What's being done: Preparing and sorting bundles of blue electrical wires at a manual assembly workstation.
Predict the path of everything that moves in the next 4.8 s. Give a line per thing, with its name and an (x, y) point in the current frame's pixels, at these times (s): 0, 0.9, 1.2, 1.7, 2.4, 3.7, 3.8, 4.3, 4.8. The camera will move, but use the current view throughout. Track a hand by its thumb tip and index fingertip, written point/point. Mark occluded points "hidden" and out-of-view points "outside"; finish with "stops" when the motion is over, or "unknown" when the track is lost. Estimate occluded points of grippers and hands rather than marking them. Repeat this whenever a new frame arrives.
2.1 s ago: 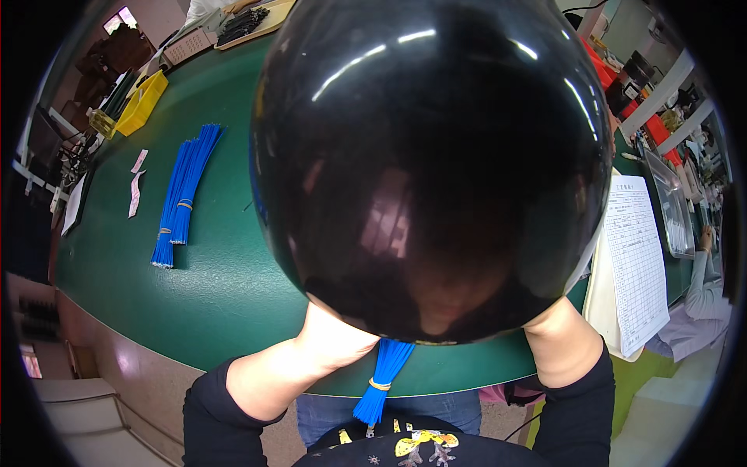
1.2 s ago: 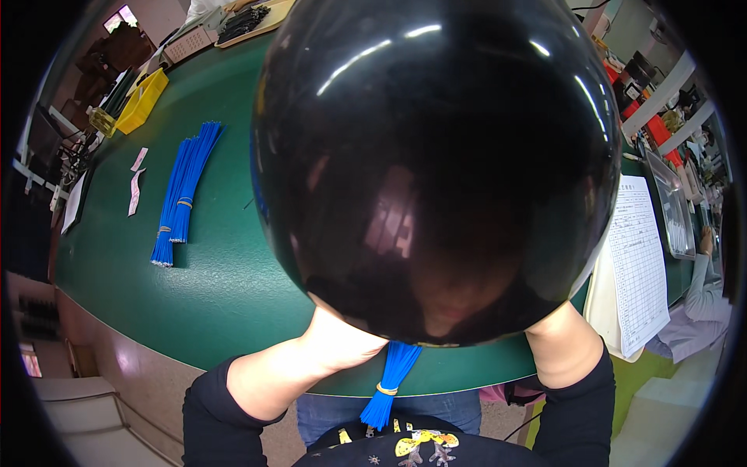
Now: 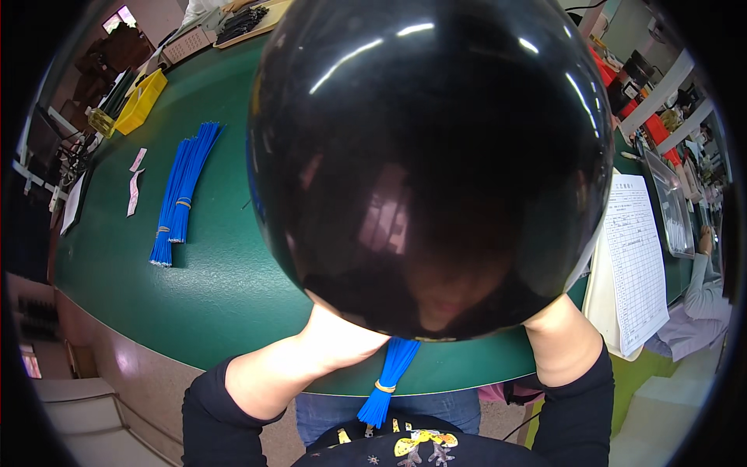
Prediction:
banded bundle of blue wires: (400, 351) (399, 317) (401, 317) (387, 348) (396, 354) (390, 357) (401, 354) stops
left hand: (401, 307)/(408, 291) (417, 273)/(460, 284) (429, 319)/(450, 319) (417, 312)/(425, 306) (418, 316)/(421, 307) (411, 324)/(413, 297) (415, 319)/(421, 294) (415, 313)/(416, 293) (421, 310)/(420, 292)
right hand: (449, 263)/(451, 255) (451, 265)/(432, 227) (425, 273)/(418, 242) (437, 288)/(423, 263) (432, 287)/(430, 207) (444, 287)/(436, 222) (443, 292)/(433, 235) (452, 277)/(458, 233) (461, 255)/(458, 241)

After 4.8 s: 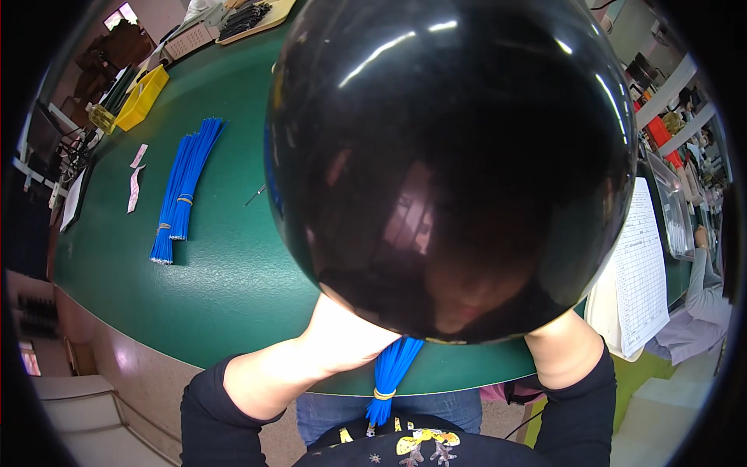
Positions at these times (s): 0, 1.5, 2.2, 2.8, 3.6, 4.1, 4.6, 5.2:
banded bundle of blue wires: (400, 351) (385, 347) (374, 356) (372, 357) (386, 353) (378, 354) (390, 353) (381, 359)
left hand: (424, 311)/(424, 293) (409, 323)/(412, 285) (386, 313)/(401, 271) (394, 328)/(390, 281) (400, 299)/(413, 278) (386, 302)/(399, 280) (405, 320)/(401, 276) (403, 311)/(401, 283)
right hand: (465, 255)/(462, 241) (459, 261)/(453, 235) (438, 278)/(434, 253) (471, 265)/(449, 241) (458, 247)/(451, 224) (437, 283)/(442, 256) (452, 266)/(459, 246) (445, 264)/(453, 240)

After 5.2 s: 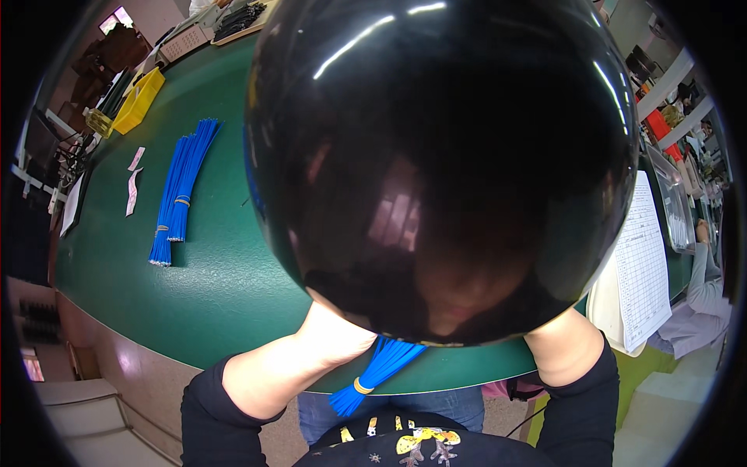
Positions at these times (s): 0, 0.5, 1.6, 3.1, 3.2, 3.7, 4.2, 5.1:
banded bundle of blue wires: (397, 350) (435, 325) (365, 359) (259, 80) stops
banded bundle of blue wires: (169, 200) (169, 200) (169, 200) (222, 244) (327, 296) (397, 326) (386, 331) (382, 336)
left hand: (420, 302)/(420, 275) (433, 288)/(434, 274) (362, 381)/(382, 348) (249, 257)/(259, 238) (349, 315)/(354, 286) (428, 298)/(439, 292) (419, 317)/(425, 275) (413, 327)/(424, 275)
right hand: (462, 256)/(469, 234) (457, 262)/(472, 249) (420, 309)/(430, 301) (410, 300)/(394, 249) (411, 280)/(394, 242) (442, 278)/(435, 249) (482, 311)/(455, 262) (456, 298)/(450, 261)

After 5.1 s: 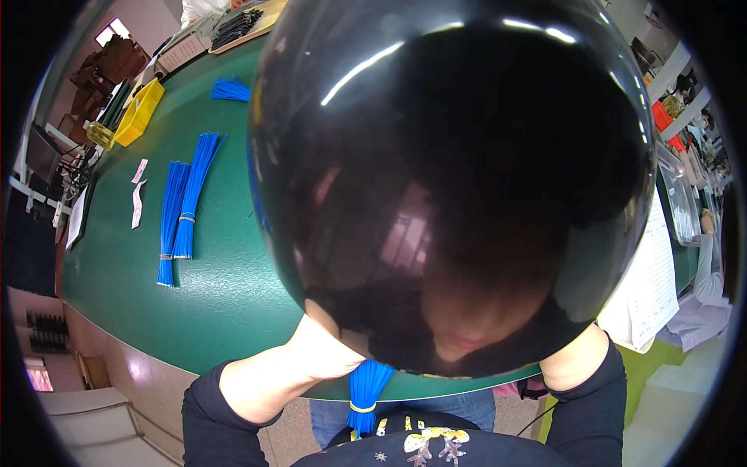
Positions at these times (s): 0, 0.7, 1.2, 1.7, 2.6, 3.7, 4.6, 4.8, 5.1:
banded bundle of blue wires: (370, 374) (367, 381) (377, 377) (369, 385) (373, 385) (383, 382) (389, 378) (389, 375) (390, 369)
left hand: (408, 344)/(416, 287) (414, 317)/(421, 303) (423, 312)/(427, 307) (423, 321)/(430, 301) (419, 307)/(427, 281) (410, 316)/(420, 280) (408, 339)/(421, 290) unknown
right hand: (450, 315)/(442, 278) (441, 291)/(436, 264) (448, 290)/(445, 267) (446, 291)/(439, 283) (444, 279)/(431, 235) (427, 309)/(415, 258) (441, 324)/(432, 264) unknown

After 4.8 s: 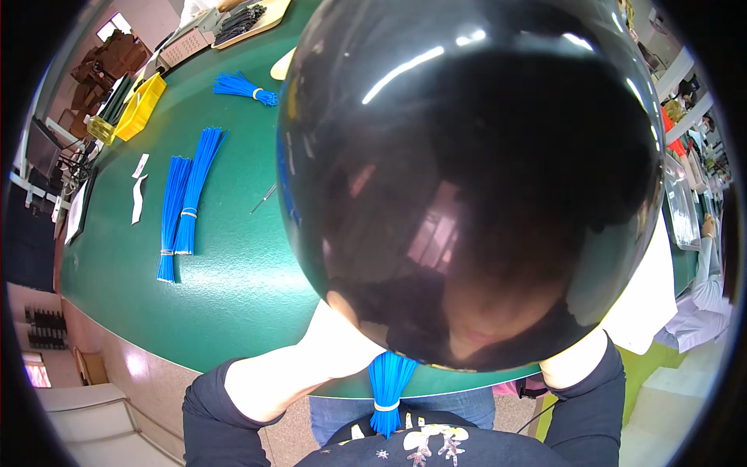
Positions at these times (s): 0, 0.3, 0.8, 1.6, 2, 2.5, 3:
banded bundle of blue wires: (393, 371) (395, 365) (393, 357) (396, 356) (396, 355) (402, 359) (397, 356)

